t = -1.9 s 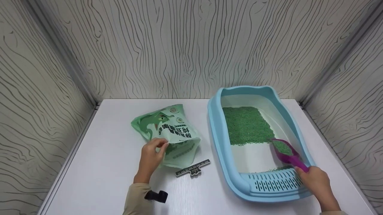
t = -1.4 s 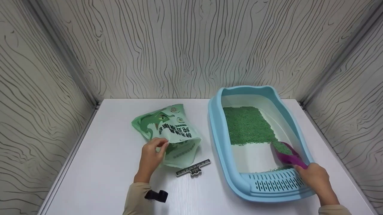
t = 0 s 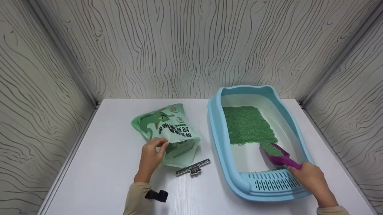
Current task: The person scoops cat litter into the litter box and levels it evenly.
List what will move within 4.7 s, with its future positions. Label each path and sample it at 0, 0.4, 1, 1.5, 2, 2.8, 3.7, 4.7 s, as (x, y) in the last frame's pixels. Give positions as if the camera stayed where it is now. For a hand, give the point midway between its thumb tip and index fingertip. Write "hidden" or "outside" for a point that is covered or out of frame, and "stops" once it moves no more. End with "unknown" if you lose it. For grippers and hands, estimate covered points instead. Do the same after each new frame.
purple plastic scoop: (279, 158) (275, 157) (268, 156) (261, 156) (252, 157) (244, 156) (242, 157) (256, 159)
right hand: (298, 175) (295, 176) (288, 173) (281, 173) (274, 174) (263, 172) (260, 171) (277, 174)

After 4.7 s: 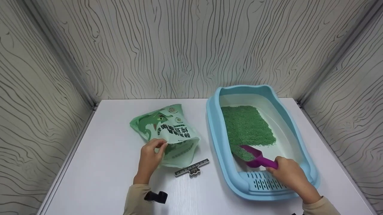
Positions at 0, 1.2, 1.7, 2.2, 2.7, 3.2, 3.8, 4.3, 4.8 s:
purple plastic scoop: (254, 158) (275, 157) (283, 156) (290, 156) (290, 152) (284, 145) (278, 143) (275, 142) (260, 143)
right hand: (275, 173) (295, 172) (303, 171) (308, 169) (307, 165) (302, 164) (291, 165) (288, 164) (276, 165)

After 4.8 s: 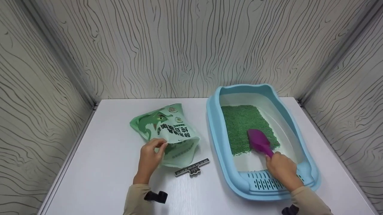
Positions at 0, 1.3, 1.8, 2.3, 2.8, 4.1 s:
purple plastic scoop: (260, 142) (237, 149) (248, 146) (246, 150) (269, 147) (276, 146)
right hand: (276, 165) (255, 168) (268, 169) (272, 170) (293, 169) (295, 170)

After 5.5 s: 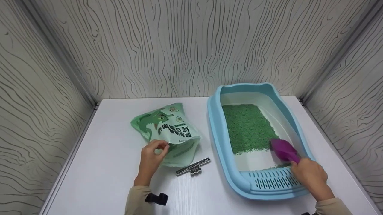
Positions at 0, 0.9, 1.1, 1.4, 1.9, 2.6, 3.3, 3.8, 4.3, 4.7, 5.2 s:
purple plastic scoop: (286, 151) (261, 146) (257, 146) (251, 146) (249, 144) (244, 144) (225, 157) (215, 165) (206, 174) (199, 181) (188, 189)
left hand: (173, 150) (170, 159) (169, 161) (168, 165) (166, 166) (165, 167) (162, 168) stops
right hand: (301, 172) (283, 171) (279, 171) (274, 172) (274, 171) (269, 173) (253, 182) (245, 189) (236, 195) (229, 201) (218, 206)

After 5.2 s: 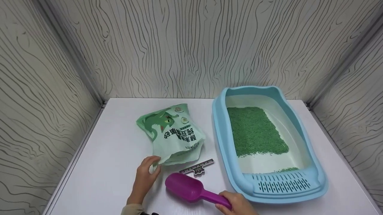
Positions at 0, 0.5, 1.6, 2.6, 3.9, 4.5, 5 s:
purple plastic scoop: (191, 189) (184, 190) (175, 193) stops
left hand: (164, 167) (165, 167) (164, 167) (164, 169) (152, 169) stops
right hand: (221, 207) (213, 207) (205, 204) (201, 199) (207, 157) (208, 149) (207, 151)

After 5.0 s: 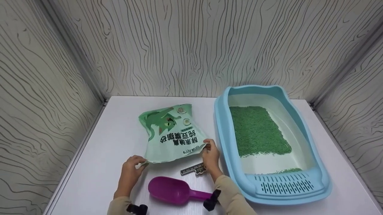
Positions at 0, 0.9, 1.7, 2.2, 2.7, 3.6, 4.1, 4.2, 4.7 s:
left hand: (152, 168) (148, 167) (147, 164) (146, 162) (147, 163) stops
right hand: (209, 151) (209, 150) (210, 147) (211, 147) (199, 152) (201, 153) (202, 159) (203, 160) (205, 168)

